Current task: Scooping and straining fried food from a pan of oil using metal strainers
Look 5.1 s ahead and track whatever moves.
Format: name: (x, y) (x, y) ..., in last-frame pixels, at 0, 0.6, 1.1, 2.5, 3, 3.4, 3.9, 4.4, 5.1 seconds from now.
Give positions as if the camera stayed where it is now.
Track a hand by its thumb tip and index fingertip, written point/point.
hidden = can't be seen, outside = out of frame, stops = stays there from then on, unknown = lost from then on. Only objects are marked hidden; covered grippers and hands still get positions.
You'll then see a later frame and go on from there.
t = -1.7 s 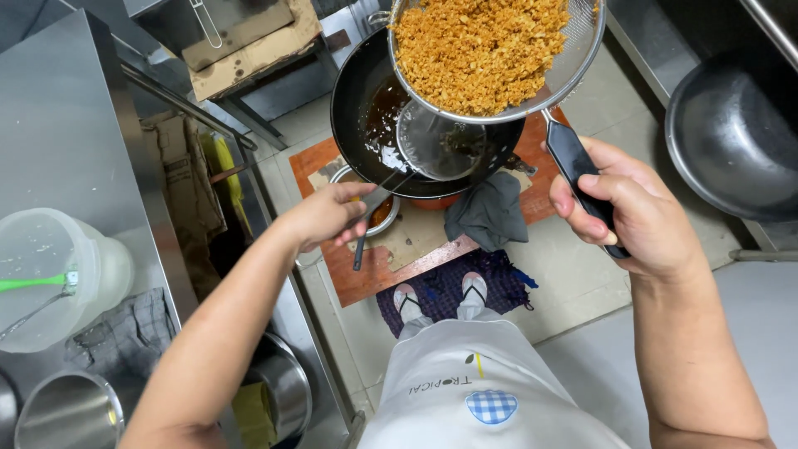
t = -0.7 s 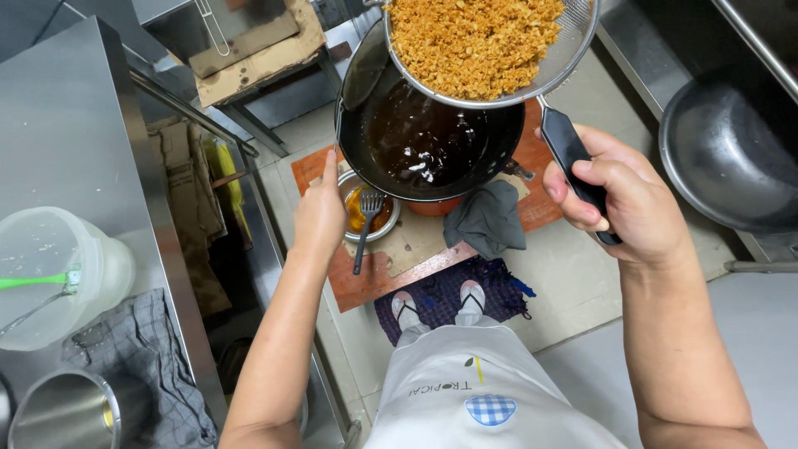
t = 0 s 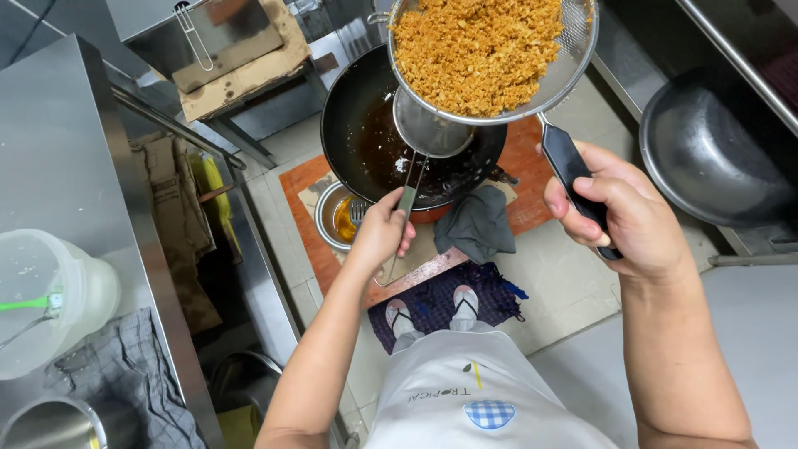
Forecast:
large black-handled mesh strainer of fried bits: (493, 44) (476, 62) (482, 65) (477, 50) (481, 46) (482, 44) (456, 59) (453, 50) (438, 111)
small metal mesh skimmer: (433, 125) (381, 90) (368, 127) (355, 75) (413, 104) (456, 127) (390, 114) (345, 68) (335, 100)
left hand: (401, 211)/(400, 187) (339, 203)/(341, 164) (278, 222)/(317, 182) (317, 202)/(317, 153) (383, 186)/(385, 160) (396, 215)/(403, 187) (362, 241)/(362, 215) (340, 235)/(331, 199) (318, 252)/(313, 221)
right hand: (578, 184)/(542, 161) (568, 175)/(535, 165) (570, 174)/(534, 159) (565, 157)/(538, 153) (568, 167)/(536, 156) (568, 173)/(536, 164) (525, 191)/(499, 163) (508, 187)/(485, 158) (476, 217)/(463, 190)

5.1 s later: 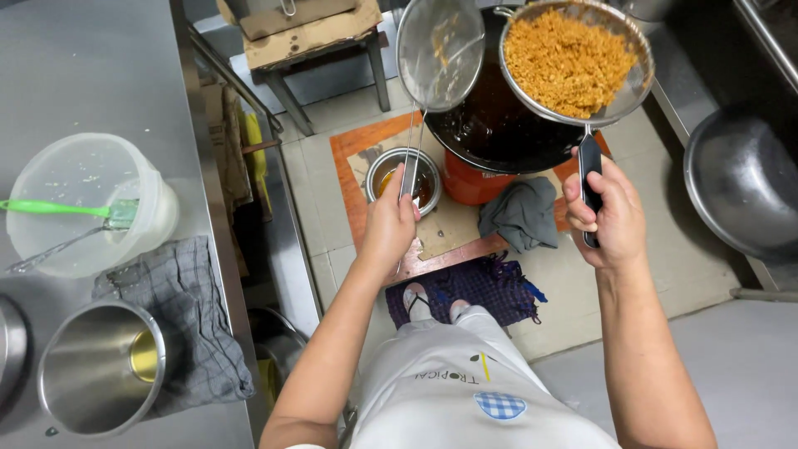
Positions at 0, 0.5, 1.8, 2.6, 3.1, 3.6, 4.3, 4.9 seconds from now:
large black-handled mesh strainer of fried bits: (576, 62) (564, 79) (496, 91) (512, 84) hidden hidden (61, 379) (92, 366)
small metal mesh skimmer: (440, 52) (401, 80) (404, 186) stops
small green-handled knife: hidden hidden hidden hidden (61, 430) (61, 430) (109, 404) outside
left hand: (405, 198)/(403, 167) (396, 218)/(389, 188) (384, 255)/(383, 233) (385, 307)/(359, 283) (346, 391)/(309, 371) outside (84, 417)/(94, 403) outside
right hand: (591, 175)/(578, 149) (588, 180)/(571, 157) (532, 212)/(522, 184) (562, 173)/(545, 151) unknown

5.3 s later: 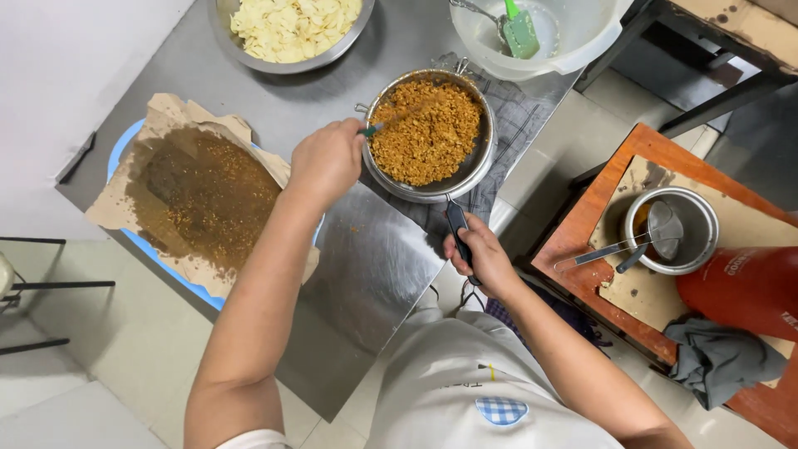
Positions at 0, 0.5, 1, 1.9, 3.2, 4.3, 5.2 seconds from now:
small green-handled knife: (384, 125) (408, 156) (381, 144) (397, 183) (390, 155) (377, 148) (400, 148)
left hand: (359, 140)/(360, 136) (385, 162)/(388, 157) (363, 163)/(365, 155) (373, 193)/(388, 183) (369, 159)/(381, 157) (347, 144)/(361, 146) (379, 155)/(388, 147)

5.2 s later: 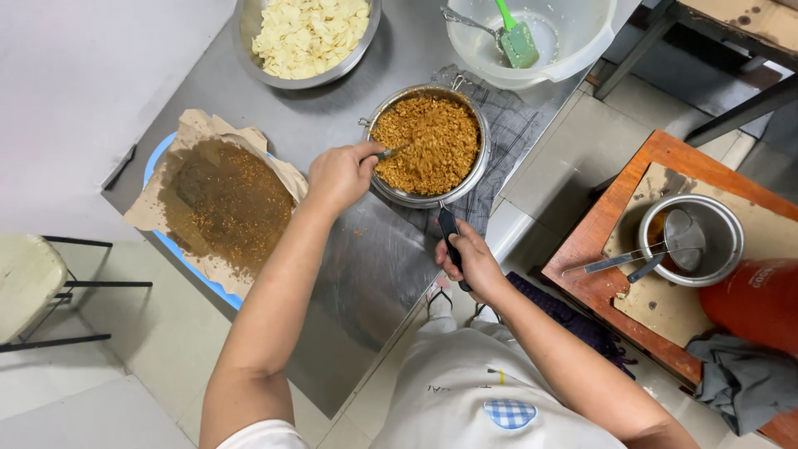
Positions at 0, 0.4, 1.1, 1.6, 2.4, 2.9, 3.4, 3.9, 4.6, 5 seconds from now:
small green-handled knife: (391, 152) (398, 167) (389, 165) (373, 132) (372, 129) (381, 162) (394, 180) (379, 161) (384, 141) (383, 155)
left hand: (373, 159)/(382, 151) (374, 180)/(385, 174) (366, 180)/(379, 170) (350, 151)/(361, 138) (343, 161)/(353, 143) (367, 174)/(372, 168) (374, 195)/(383, 185) (360, 174)/(368, 169) (361, 163)/(374, 148) (368, 168)/(376, 160)

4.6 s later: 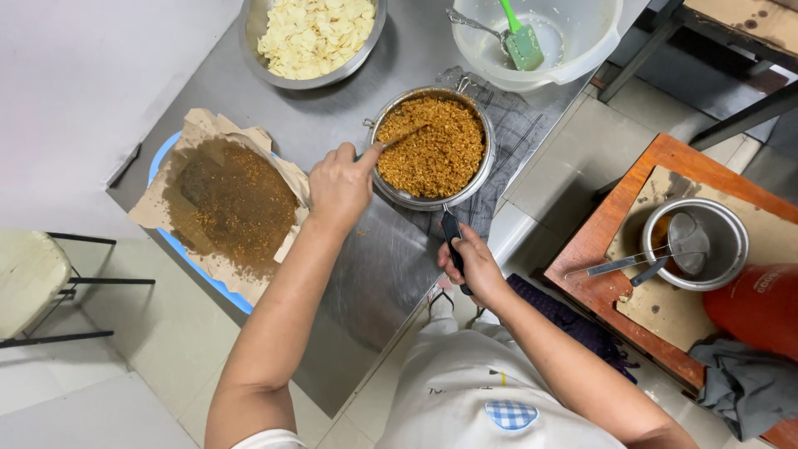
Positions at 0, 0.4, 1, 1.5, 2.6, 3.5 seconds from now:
small green-handled knife: (389, 143) (388, 157) (406, 192) (389, 164) (413, 200) (392, 153)
left hand: (366, 164)/(379, 150) (373, 170)/(381, 162) (385, 201)/(395, 194) (371, 180)/(380, 171) (391, 212)/(398, 205) (370, 163)/(381, 155)

